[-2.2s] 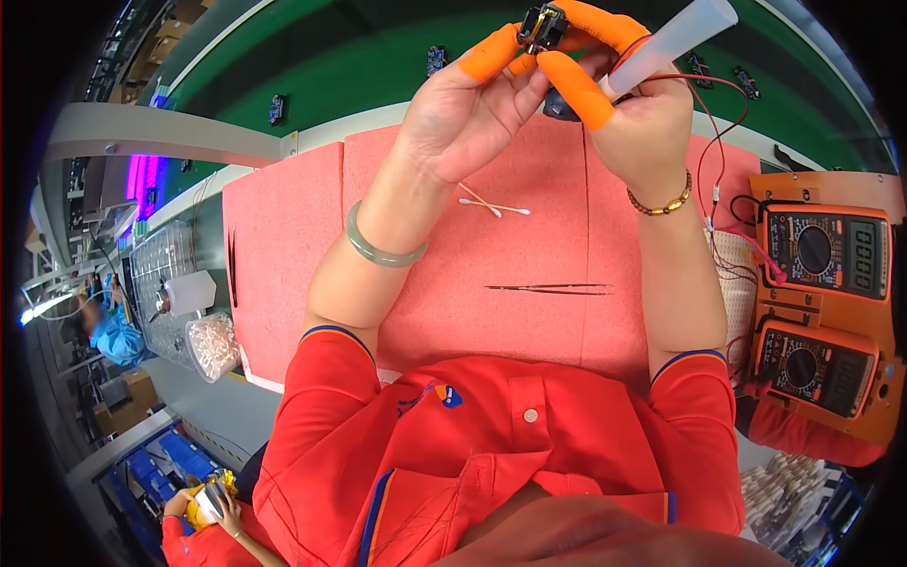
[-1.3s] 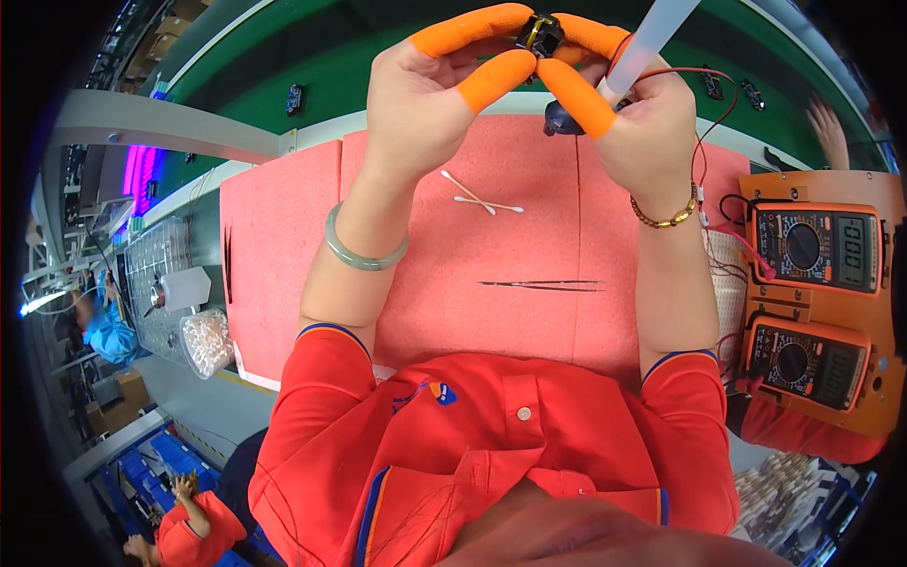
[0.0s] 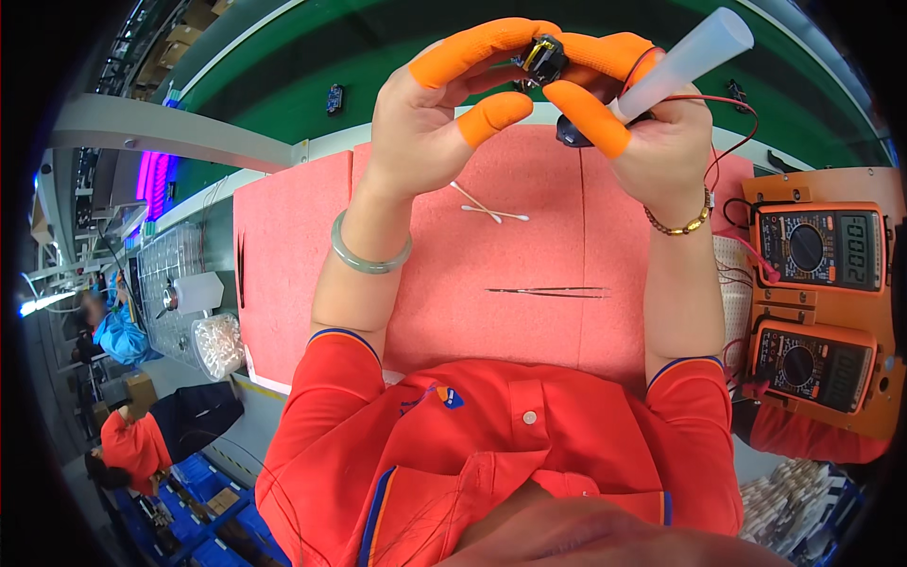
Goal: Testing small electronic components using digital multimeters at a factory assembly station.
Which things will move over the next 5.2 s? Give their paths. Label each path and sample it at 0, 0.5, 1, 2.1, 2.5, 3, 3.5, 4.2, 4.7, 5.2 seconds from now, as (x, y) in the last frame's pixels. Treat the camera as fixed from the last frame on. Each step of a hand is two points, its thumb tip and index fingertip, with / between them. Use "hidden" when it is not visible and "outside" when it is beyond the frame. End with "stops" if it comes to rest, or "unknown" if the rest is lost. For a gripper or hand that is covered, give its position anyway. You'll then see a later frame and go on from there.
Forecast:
black test fixture with white tube and wires: (592, 122) (583, 137) (594, 98) (680, 54) (620, 40) (614, 29) (629, 36) (577, 36) (540, 75) (561, 89)
small black component with yellow stripe: (543, 58) (528, 84) (553, 56) (599, 86) (507, 52) (509, 51) (512, 55) (533, 55) (521, 75) (540, 91)
left hand: (528, 100)/(526, 33) (531, 119)/(528, 54) (537, 69)/outside (580, 85)/(602, 75) (496, 50)/(501, 43) (501, 48)/(500, 38) (496, 56)/(501, 42) (510, 50)/(531, 41) (508, 57)/(533, 68) (525, 78)/(551, 80)
right hand: (557, 98)/(559, 53) (556, 116)/(556, 80) (564, 80)/(559, 52) (692, 51)/(684, 35) (612, 40)/(615, 32) (604, 34)/(614, 36) (627, 42)/(634, 38) (609, 68)/(617, 31) (560, 88)/(546, 66) (567, 97)/(557, 68)

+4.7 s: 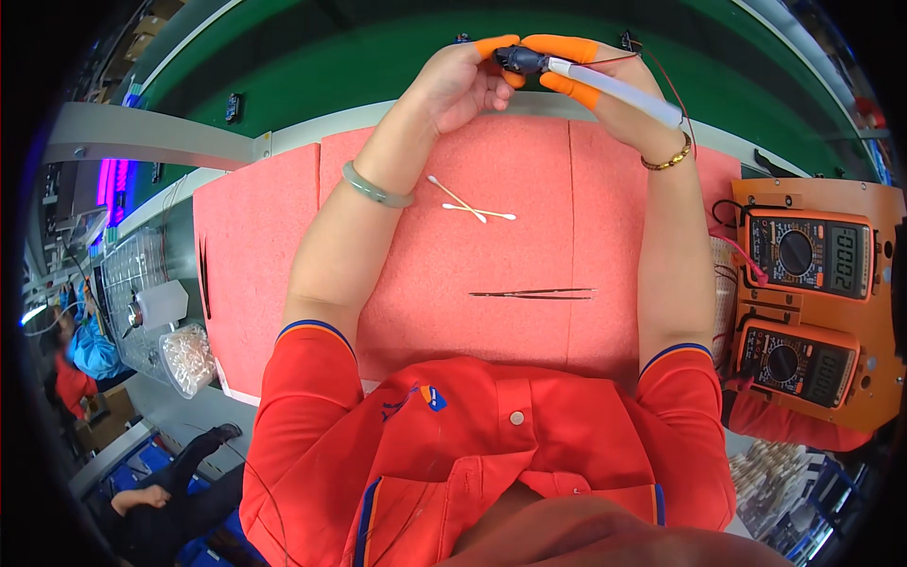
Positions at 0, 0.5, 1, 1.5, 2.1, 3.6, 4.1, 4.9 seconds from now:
black test fixture with white tube and wires: (533, 62) (554, 79) (577, 32) (572, 29) (552, 34) (560, 37) (561, 30) (613, 33)
small black component with yellow stripe: (510, 61) (531, 79) (565, 36) (569, 38) (554, 36) hidden hidden (529, 30)
small black electronic component: (462, 40) (462, 40) (496, 54) (524, 31) (541, 42) (538, 41) (546, 34) (603, 32)
left hand: (495, 41)/(522, 54) (513, 64)/(540, 68) (469, 57)/(478, 44) (480, 37)/(491, 24) (494, 45)/(508, 26) (514, 42)/(518, 32) (520, 47)/(519, 27) (518, 22)/(512, 13)
right hand: (554, 77)/(540, 54) (561, 88)/(551, 56) (595, 36)/(585, 18) (569, 32)/(567, 17) (541, 56)/(556, 31) (568, 43)/(561, 24) (573, 43)/(569, 24) (624, 37)/(618, 23)

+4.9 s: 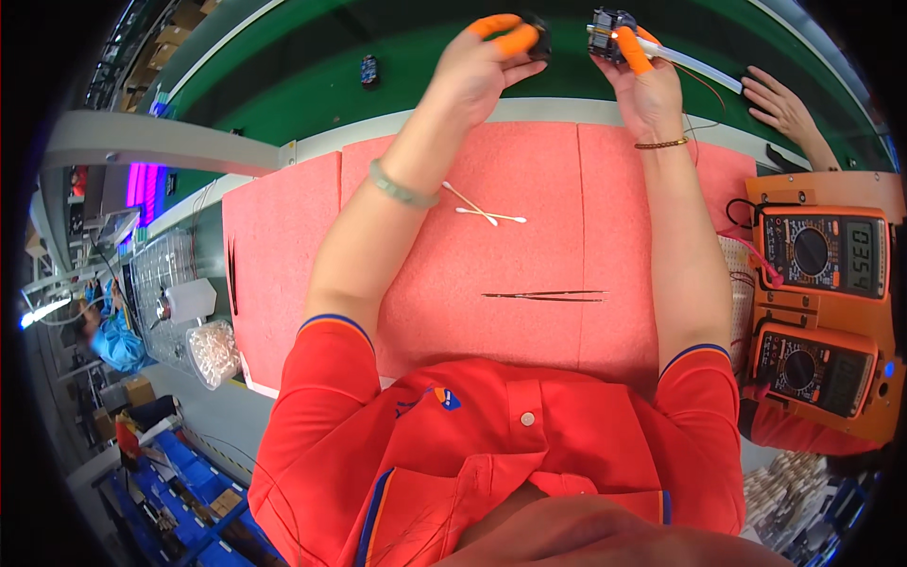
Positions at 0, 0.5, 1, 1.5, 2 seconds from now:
black test fixture with white tube and wires: (621, 37) (624, 38) (571, 39) (549, 44) (558, 44)
small black component with yellow stripe: (536, 38) (569, 60) hidden hidden hidden
small black electronic component: (602, 35) (601, 35) (560, 58) (544, 67) (554, 71)
small black electronic component: (370, 69) (413, 45) (538, 49) (533, 63) (530, 54)
left hand: (525, 30)/(522, 22) (388, 59)/(411, 48) (503, 48)/(510, 37) (503, 58)/(512, 50) (522, 61)/(527, 54)
right hand: (631, 40)/(626, 27) (634, 37)/(626, 23) (573, 44)/(570, 31) (545, 52)/(546, 53) (572, 43)/(565, 38)

